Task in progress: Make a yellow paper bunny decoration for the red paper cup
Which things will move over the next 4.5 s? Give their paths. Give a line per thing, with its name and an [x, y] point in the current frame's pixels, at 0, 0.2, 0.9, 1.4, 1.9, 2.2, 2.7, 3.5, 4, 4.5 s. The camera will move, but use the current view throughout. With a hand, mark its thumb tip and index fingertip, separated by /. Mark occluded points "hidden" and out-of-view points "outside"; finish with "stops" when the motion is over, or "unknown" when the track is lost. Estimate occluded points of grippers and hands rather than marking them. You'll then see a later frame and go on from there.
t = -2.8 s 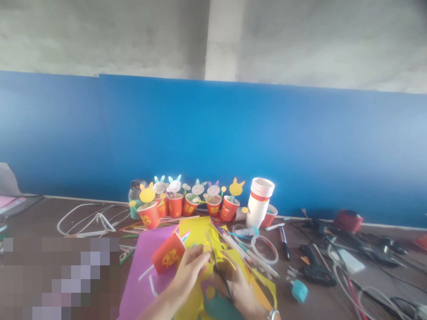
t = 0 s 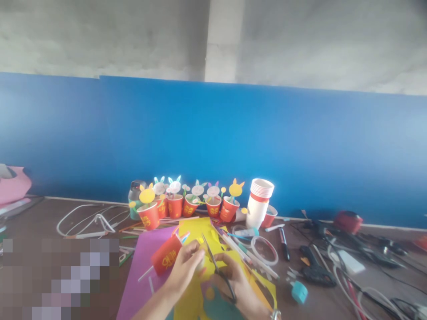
black-handled scissors: [216, 268] [216, 267] [217, 269] [217, 269] [227, 257] [230, 253] [220, 263] stops
small yellow paper cutout: [202, 244] [201, 243] [200, 242] [199, 241] [214, 259] [216, 258] [213, 254] stops
left hand: [208, 247]/[198, 260] [207, 247]/[197, 260] [204, 245]/[194, 258] [201, 244]/[193, 257] [214, 256]/[209, 263] [217, 263]/[212, 268] [213, 251]/[207, 260] stops
right hand: [207, 275]/[213, 265] [208, 275]/[213, 265] [207, 277]/[212, 267] [207, 274]/[210, 269] [217, 261]/[221, 247] [217, 259]/[222, 247] [210, 270]/[212, 266] [209, 272]/[214, 271] stops

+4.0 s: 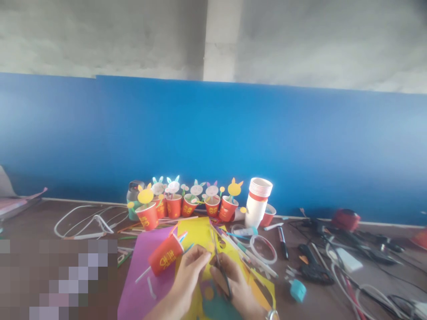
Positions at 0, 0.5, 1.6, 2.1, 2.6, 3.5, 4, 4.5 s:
black-handled scissors: [218, 262] [218, 262] [229, 255] [214, 263] [214, 262] [217, 256] [233, 286] [223, 278]
small yellow paper cutout: [211, 252] [210, 251] [214, 265] [201, 271] hidden hidden hidden hidden
large yellow paper sheet: [198, 240] [198, 240] [198, 240] [198, 240] [198, 240] [204, 252] [199, 250] [195, 247]
red paper cup with a straw through it: [165, 254] [165, 254] [165, 254] [165, 254] [165, 254] [158, 246] [155, 252] [155, 252]
left hand: [211, 252]/[207, 264] [211, 251]/[206, 260] [210, 267]/[206, 272] [190, 281]/[189, 284] [181, 288]/[183, 267] [190, 270]/[191, 271] [190, 262]/[187, 272] [191, 261]/[187, 272]
right hand: [207, 271]/[214, 272] [208, 270]/[214, 271] [215, 260]/[222, 252] [220, 277]/[213, 264] [220, 276]/[213, 262] [220, 267]/[215, 257] [238, 306]/[237, 305] [227, 302]/[235, 300]

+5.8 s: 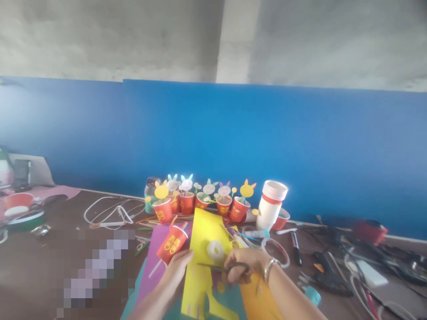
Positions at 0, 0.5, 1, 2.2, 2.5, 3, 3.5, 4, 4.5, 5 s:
black-handled scissors: [223, 268] [223, 267] [223, 267] [215, 266] [214, 267] [216, 270] [221, 256] [245, 232] [220, 249] [218, 252]
palm-sized yellow paper piece: hidden hidden hidden hidden [198, 286] [197, 288] [200, 287] [217, 237] [193, 218] [202, 224]
red paper cup with a straw through it: [171, 244] [171, 244] [171, 244] [171, 244] [171, 244] [171, 244] [165, 255] stops
left hand: [197, 250]/[200, 253] [195, 249]/[198, 249] [196, 249]/[197, 249] [195, 249]/[203, 252] [196, 248]/[203, 252] [197, 281]/[206, 249] [199, 273]/[196, 234] [223, 243]/[222, 249] [203, 229]/[201, 231] [210, 237]/[210, 242]
right hand: [229, 283]/[229, 284] [228, 282]/[228, 282] [227, 283]/[231, 283] [220, 282]/[223, 278] [217, 283]/[219, 280] [220, 287]/[220, 288] [221, 272]/[216, 265] [235, 232]/[236, 229] [210, 259]/[215, 258] [207, 259]/[213, 264]

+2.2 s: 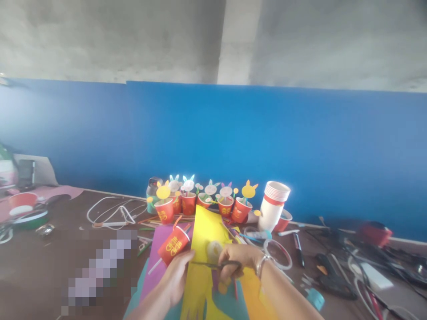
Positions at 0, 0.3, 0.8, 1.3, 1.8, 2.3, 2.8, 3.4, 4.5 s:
black-handled scissors: [218, 267] [216, 268] [219, 271] [223, 257] [248, 233] [222, 250] [220, 253] [223, 252] [229, 248]
palm-sized yellow paper piece: hidden [200, 286] [199, 289] [202, 287] [219, 238] [195, 219] [204, 224] [204, 225] [213, 234]
red paper cup with a straw through it: [173, 245] [173, 245] [173, 245] [167, 255] stops
left hand: [197, 250]/[205, 252] [198, 249]/[205, 252] [199, 282]/[208, 250] [202, 274]/[198, 235] [225, 244]/[224, 250] [205, 229]/[203, 232] [212, 237]/[212, 242] [210, 236]/[208, 244] [223, 249]/[223, 245]
right hand: [222, 283]/[225, 279] [220, 284]/[221, 281] [223, 289]/[223, 289] [223, 272]/[218, 265] [237, 233]/[238, 229] [212, 260]/[217, 259] [209, 260]/[215, 264] [214, 257]/[214, 255] [218, 253]/[218, 256]

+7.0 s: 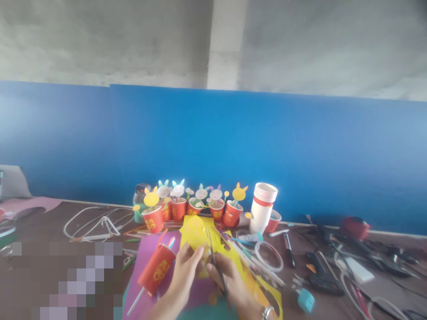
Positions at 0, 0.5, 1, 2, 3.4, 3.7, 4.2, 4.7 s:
left hand: [205, 245]/[204, 248] [204, 244]/[203, 249] [204, 244]/[202, 249] [206, 247]/[200, 259] [207, 249]/[199, 260] [208, 249]/[200, 261] [209, 251]/[201, 260] [208, 247]/[205, 259]
right hand: [206, 265]/[208, 273] [205, 266]/[211, 273] [205, 267]/[212, 274] [203, 273]/[213, 278] stops

